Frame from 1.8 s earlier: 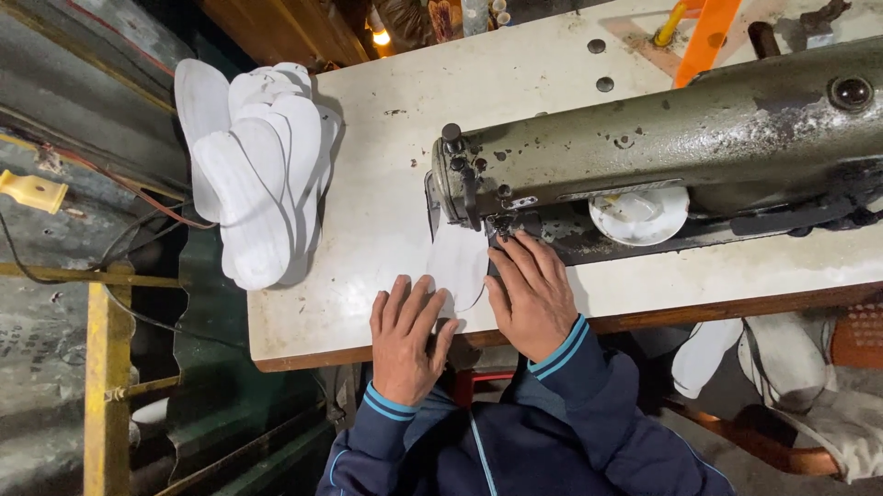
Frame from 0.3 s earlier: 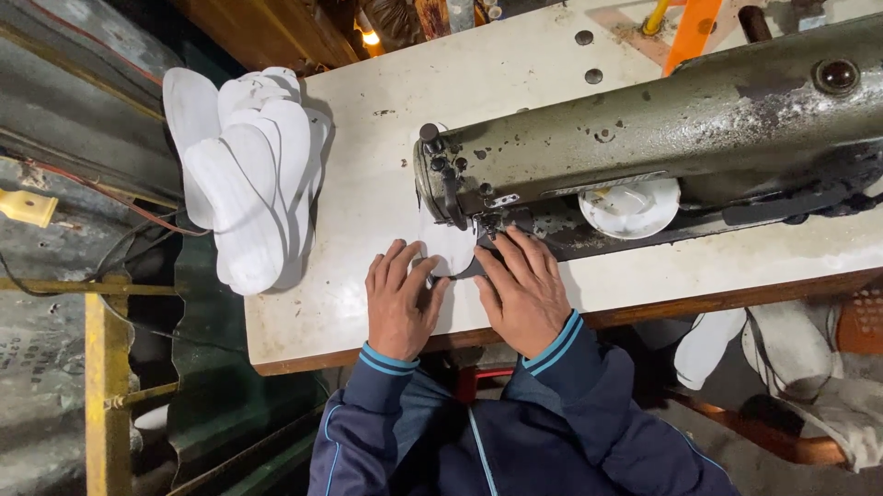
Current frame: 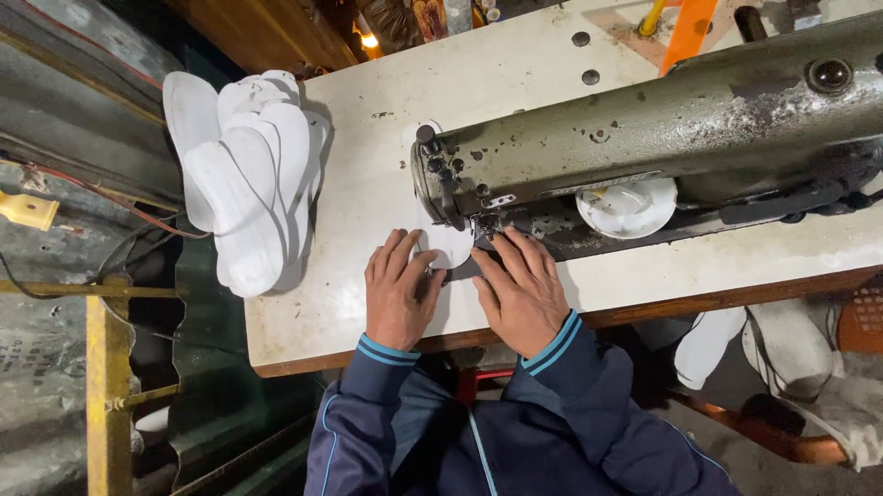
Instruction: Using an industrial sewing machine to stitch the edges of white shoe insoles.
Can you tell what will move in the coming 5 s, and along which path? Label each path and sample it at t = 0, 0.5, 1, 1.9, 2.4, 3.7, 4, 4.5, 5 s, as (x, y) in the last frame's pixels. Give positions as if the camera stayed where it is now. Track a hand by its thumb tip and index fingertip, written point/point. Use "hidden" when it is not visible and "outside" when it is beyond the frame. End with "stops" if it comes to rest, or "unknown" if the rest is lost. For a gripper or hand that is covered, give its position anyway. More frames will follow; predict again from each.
white shoe insole: (440, 214) (434, 201) (420, 188) (399, 234) (415, 259) (449, 277) (450, 275) (457, 268) (454, 258)
left hand: (442, 273)/(436, 255) (445, 261)/(439, 240) (427, 222)/(423, 201) (433, 274)/(423, 249) (444, 292)/(424, 264) (474, 348)/(459, 313) (481, 350)/(468, 316) (489, 331)/(480, 308) (494, 315)/(479, 293)
right hand: (477, 281)/(477, 256) (473, 283)/(473, 252) (467, 284)/(472, 247) (470, 283)/(473, 247) (471, 284)/(474, 249) (479, 279)/(477, 246) (490, 279)/(477, 250) (493, 275)/(480, 252) (498, 276)/(484, 252)

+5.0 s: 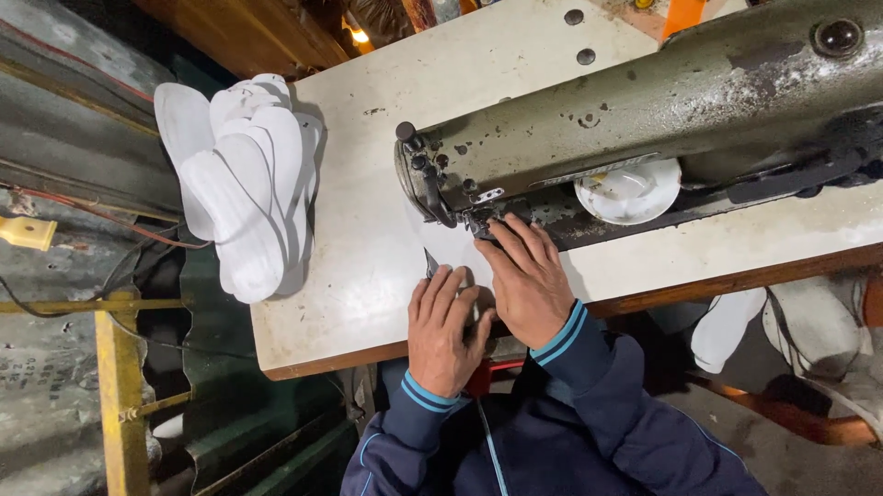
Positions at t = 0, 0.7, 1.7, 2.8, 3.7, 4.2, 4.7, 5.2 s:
white shoe insole: (450, 254) (448, 242) (444, 203) (432, 184) (390, 223) (411, 269) (460, 278) (468, 287)
left hand: (493, 310)/(477, 288) (475, 291)/(455, 268) (461, 265)/(433, 222) (425, 229)/(422, 212) (431, 260)/(425, 237) (459, 289)/(443, 266) (485, 330)/(468, 302) (489, 362)/(475, 325)
right hand: (496, 269)/(481, 245) (494, 268)/(479, 247) (494, 269)/(478, 250) (480, 269)/(475, 241) (481, 270)/(473, 240) (483, 270)/(475, 243) (491, 273)/(479, 245) (533, 329)/(517, 313)

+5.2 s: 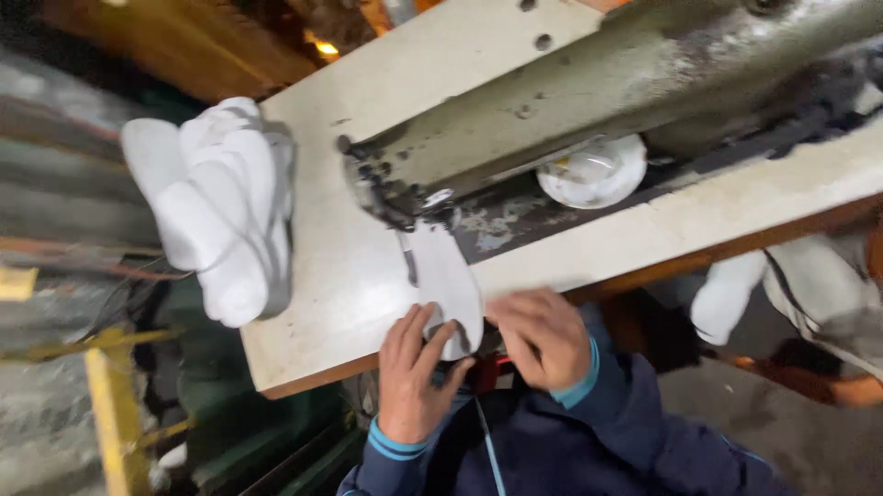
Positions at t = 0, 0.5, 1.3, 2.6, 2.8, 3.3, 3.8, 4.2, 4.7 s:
white shoe insole: (444, 287) (445, 276) (438, 275) (423, 257) (418, 253) (407, 243) (416, 244) (415, 238) (412, 233)
white shoe insole: (726, 293) (726, 293) (729, 294) (656, 381) (536, 348) (424, 353) (470, 356) (465, 374) (450, 379)
left hand: (472, 360)/(453, 324) (463, 355)/(449, 313) (455, 338)/(441, 306) (435, 322)/(427, 291) (431, 322)/(421, 288) (430, 333)/(439, 303) (428, 318)/(421, 291) (420, 303)/(414, 278) (419, 297)/(411, 273)
right hand: (506, 324)/(489, 309) (669, 317)/(678, 303) (703, 326)/(704, 312) (810, 414)/(782, 386) (618, 393)/(588, 386) (453, 434)/(452, 377) (492, 361)/(481, 339) (497, 375)/(480, 354) (484, 379)/(472, 359)

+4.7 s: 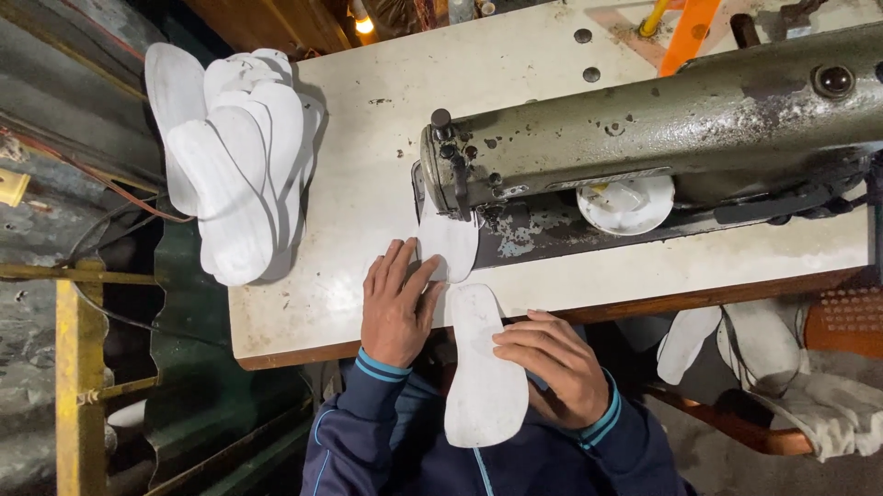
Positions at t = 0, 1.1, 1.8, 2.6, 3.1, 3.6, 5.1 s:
white shoe insole: (446, 220) (445, 208) (443, 198) (439, 190) (437, 185) (438, 177) (429, 157)
white shoe insole: (483, 366) (476, 351) (469, 343) (474, 350) (470, 343) (467, 338) (474, 326)
left hand: (440, 286)/(437, 260) (442, 283)/(441, 258) (443, 279)/(440, 247) (451, 281)/(440, 243) (449, 277)/(440, 240) (449, 271)/(437, 232) (450, 266)/(445, 233)
right hand: (510, 373)/(497, 352) (503, 356)/(490, 333) (493, 343)/(484, 320) (496, 318)/(472, 301) (494, 304)/(468, 290) (492, 299)/(464, 287) (496, 286)/(473, 271)

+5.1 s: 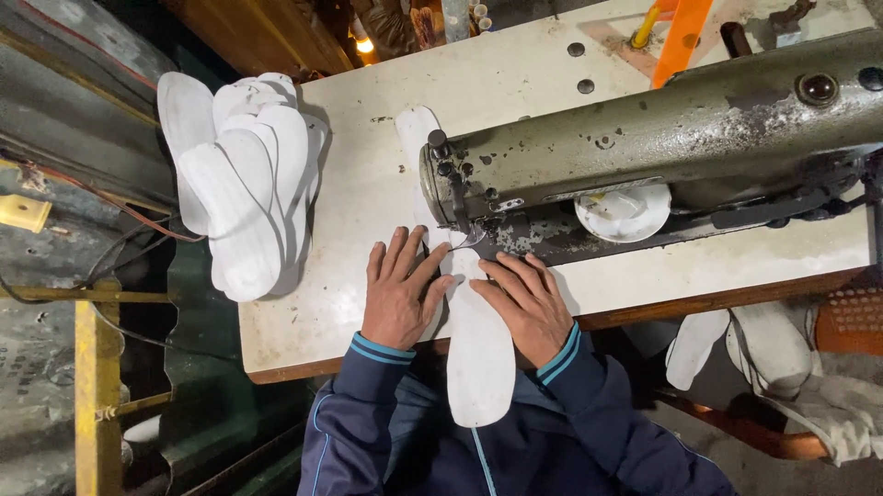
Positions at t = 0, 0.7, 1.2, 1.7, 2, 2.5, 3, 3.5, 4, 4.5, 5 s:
white shoe insole: (428, 174) (431, 162) (427, 159) (401, 155) (386, 186) (387, 208) (312, 211) stops
white shoe insole: (477, 338) (467, 324) (465, 321) (462, 315) (461, 313) (469, 304) (469, 304) (469, 304) (469, 296) (453, 291) (452, 285)
left hand: (451, 279)/(446, 247) (448, 264)/(444, 233) (446, 261)/(442, 232) (429, 243)/(413, 218) (392, 254)/(369, 253) (363, 280)/(367, 277) (287, 299)/(277, 285) (352, 311)/(344, 304) (504, 398)/(482, 329) (474, 365)/(458, 322) (472, 357)/(455, 316)
right hand: (497, 297)/(474, 283) (494, 291)/(469, 269) (504, 297)/(472, 273) (506, 300)/(472, 269) (490, 317)/(471, 273) (504, 352)/(502, 312) (565, 371)/(572, 343) outside outside outside outside

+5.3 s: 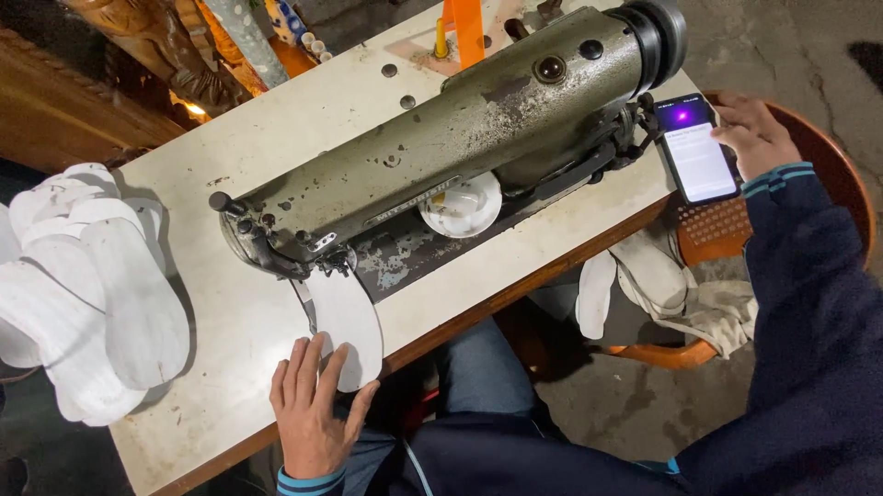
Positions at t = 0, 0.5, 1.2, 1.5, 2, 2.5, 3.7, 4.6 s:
white shoe insole: (345, 318) (346, 312) (344, 305) (343, 304) (340, 300) (337, 301) (339, 290) (331, 274)
left hand: (375, 384)/(343, 350) (373, 379)/(342, 344) (371, 371)/(340, 338) (369, 368)/(338, 335) (368, 364)/(336, 331) (364, 357)/(331, 327) (362, 336)/(321, 309) (310, 324)/(293, 297)
right hand: (714, 128)/(711, 111) (710, 147)/(720, 101) (712, 149)/(724, 101) (713, 148)/(725, 100) (713, 143)/(727, 101) (735, 239)/(712, 246) (367, 313)/(365, 282) (368, 309)/(365, 279)

